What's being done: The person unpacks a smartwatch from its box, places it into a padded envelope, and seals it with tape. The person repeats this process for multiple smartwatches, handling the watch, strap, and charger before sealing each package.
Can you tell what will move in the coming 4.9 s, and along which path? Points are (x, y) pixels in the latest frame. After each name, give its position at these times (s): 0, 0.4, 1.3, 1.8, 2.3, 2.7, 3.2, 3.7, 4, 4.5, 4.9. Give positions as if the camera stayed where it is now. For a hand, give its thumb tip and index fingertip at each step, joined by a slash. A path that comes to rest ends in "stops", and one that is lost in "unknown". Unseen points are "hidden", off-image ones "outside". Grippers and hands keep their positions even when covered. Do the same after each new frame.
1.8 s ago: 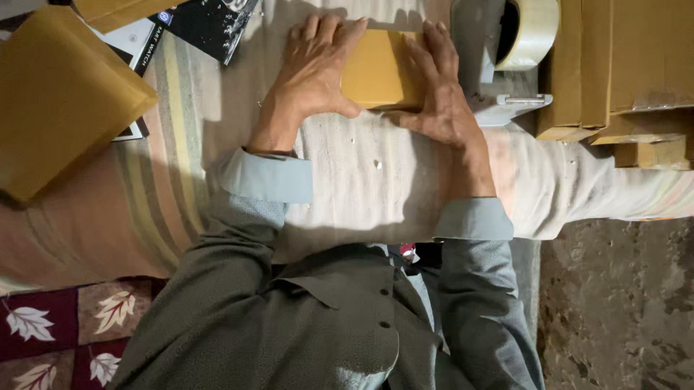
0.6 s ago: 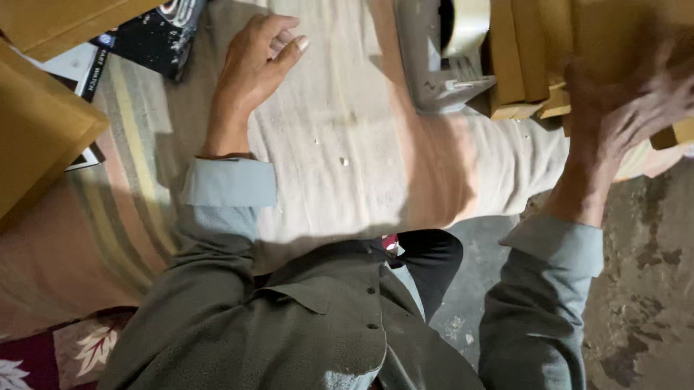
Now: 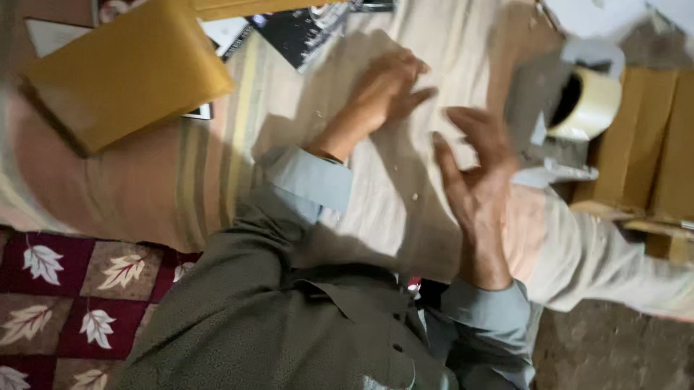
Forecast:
long tan cardboard box: (128, 74) (128, 74) (532, 15) (484, 31) (484, 31) (484, 31) hidden hidden hidden hidden hidden
black ULTRA smartwatch box: (63, 38) (63, 38) (63, 38) (63, 38) (252, 36) (427, 85) (433, 91) (436, 98) (438, 99) (459, 109) (456, 96)
left hand: (422, 88)/(423, 70) (427, 79)/(415, 68) (411, 34)/(402, 41) (412, 32)/(413, 62) (423, 35)/(427, 60) (436, 41)/(437, 22) (453, 58)/(436, 38) (454, 53)/(437, 50) (464, 62)/(436, 23) (466, 84)/(449, 46) (406, 17)/(417, 30)
right hand: (439, 138)/(451, 115) (238, 91)/(242, 57) (524, 45)/(504, 35) (299, 101)/(316, 59) (291, 117)/(307, 44) (456, 120)/(436, 105) (460, 93)/(443, 86) (450, 128)/(438, 112) (463, 125)/(442, 111) (469, 123)/(478, 110) (416, 106)/(496, 66)

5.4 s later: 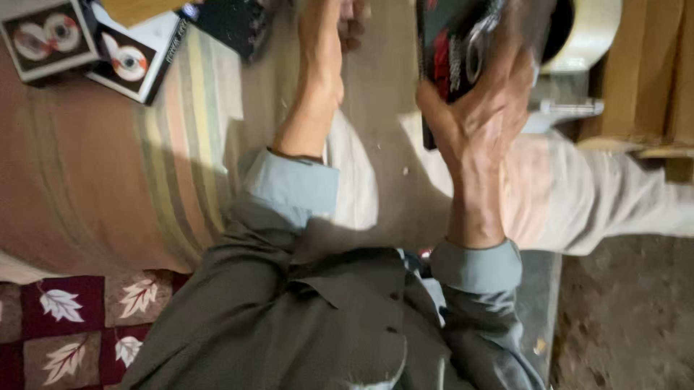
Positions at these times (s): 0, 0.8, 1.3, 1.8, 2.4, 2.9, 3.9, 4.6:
black ULTRA smartwatch box: (466, 52) (414, 59) (401, 65) (375, 53) (363, 48) (378, 61) (291, 37) (291, 37)
white plastic tray: hidden hidden (420, 61) (414, 59) (408, 47) (506, 69) (393, 56) (484, 81)
folded white paper leaflet: hidden hidden hidden hidden hidden (406, 60) (441, 108) (441, 108)
left hand: outside/(362, 1) (425, 28)/outside (414, 31)/outside (381, 7)/(390, 13) outside (395, 18)/(400, 20) (365, 10)/outside (399, 52)/(426, 48)
right hand: (442, 95)/(516, 9) (454, 56)/(476, 26) (444, 64)/(449, 45) (422, 69)/(435, 52) (385, 107)/(436, 46) (477, 108)/(514, 57) (423, 87)/(428, 75) (626, 42)/(642, 31)

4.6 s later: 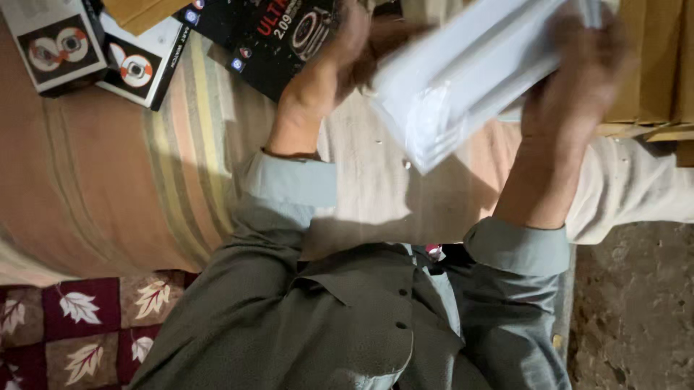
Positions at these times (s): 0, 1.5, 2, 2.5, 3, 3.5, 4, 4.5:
white plastic tray: (477, 70) (381, 73) (381, 70) (383, 71) (383, 70) (386, 72) stops
smartwatch body: hidden (456, 74) (455, 76) (494, 95) (477, 106) (440, 142) (456, 115) (481, 85)
left hand: (384, 44)/(414, 39) (365, 1)/(361, 24) (358, 2)/(364, 2) (363, 1)/(366, 8) (361, 2)/(366, 5) (365, 6)/(369, 8) (364, 12)/(369, 14) (348, 22)/(354, 14)
right hand: (618, 21)/(637, 9) (531, 64)/(450, 49) (543, 69)/(457, 55) (562, 74)/(468, 70) (543, 83)/(433, 76) (413, 178)/(407, 136) (487, 97)/(429, 101) (513, 63)/(459, 57)

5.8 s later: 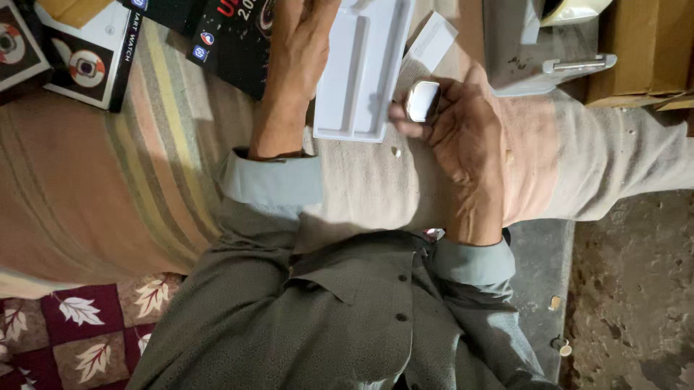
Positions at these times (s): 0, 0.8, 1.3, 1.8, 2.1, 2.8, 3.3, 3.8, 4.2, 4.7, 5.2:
white plastic tray: (360, 60) (369, 61) (369, 59) (372, 59) (373, 54) (373, 54) (368, 60) (372, 49) (377, 42) (389, 64) (377, 57)
smartwatch body: (423, 102) (437, 81) (441, 87) (442, 101) (451, 95) outside outside outside outside outside outside
left hand: outside (331, 13)/outside outside outside outside outside/(364, 4) outside/(366, 4) outside outside (381, 34)/outside (354, 18)/outside
right hand: (485, 71)/(423, 82) (519, 82)/(446, 60) (479, 84)/(452, 51) (446, 108)/(498, 67) (449, 103)/(479, 70) outside (389, 25)/(396, 2) (370, 7)/outside (392, 20)/outside (390, 32)/(409, 32) (464, 53)/(466, 58)

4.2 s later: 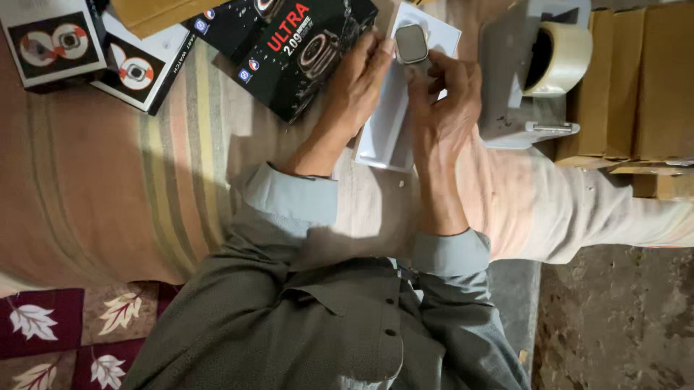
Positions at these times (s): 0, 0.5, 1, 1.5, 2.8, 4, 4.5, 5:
white plastic tray: (401, 89) (408, 108) (399, 101) (363, 77) (375, 74) (381, 83) (357, 76) (370, 86)
smartwatch body: (411, 44) (417, 58) (397, 45) hidden hidden (369, 31) (343, 22) (363, 33)
white charger with cable: hidden hidden hidden hidden (502, 60) (373, 98) (345, 92) (355, 101)
black ribbed strap without buckle: hidden hidden hidden (437, 63) (437, 63) (437, 63) (424, 47) (487, 66)
left hand: (392, 47)/(393, 48) (405, 83)/(406, 31) (386, 68)/(390, 32) (342, 24)/(336, 22) (347, 15)/(356, 6) (355, 22)/(356, 36) (324, 13)/(328, 19) (348, 21)/(347, 37)
right hand: (420, 74)/(435, 57) (416, 83)/(432, 85) (476, 107)/(477, 111) (430, 144)/(448, 125) (483, 63)/(486, 70) (427, 88)/(408, 82) (414, 65)/(435, 61) (496, 66)/(495, 70)

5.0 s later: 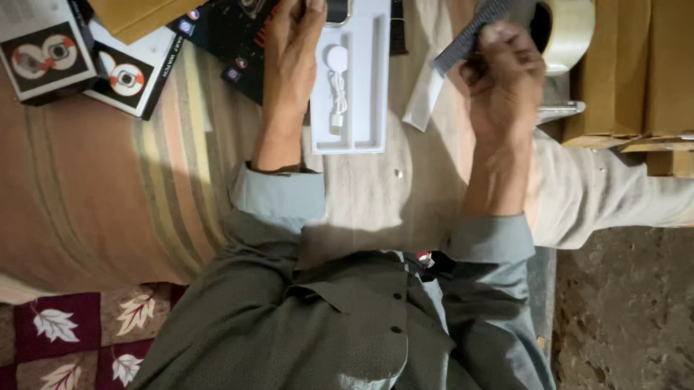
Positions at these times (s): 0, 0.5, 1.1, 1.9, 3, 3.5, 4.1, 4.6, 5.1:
black ribbed strap without buckle: (471, 35) (418, 84) (384, 95) (363, 77) (368, 88) (367, 88) (368, 87) (371, 92) (369, 102)
black ribbed strap with buckle: (398, 27) (398, 27) (398, 23) (398, 18) (372, 96) (367, 83) (369, 84) (374, 87) (376, 104)
folded white paper leaflet: (427, 87) (427, 87) (427, 87) (427, 87) (416, 86) (413, 75) (410, 109) (411, 99) (344, 96)
left hand: outside/(322, 17) outside/(323, 1) (324, 1)/(331, 9) outside/(317, 3) (319, 1)/(327, 9) (313, 5)/(321, 11) (314, 17)/(320, 4) (327, 2)/(336, 13) (328, 3)/(340, 4)
right hand: (489, 34)/(487, 38) (440, 90)/(440, 76) (404, 96)/(406, 94) (404, 11)/(390, 7) (434, 77)/(436, 86) (425, 82)/(433, 77) (433, 108)/(447, 106) (423, 102)/(421, 104) (362, 67)/(365, 75)

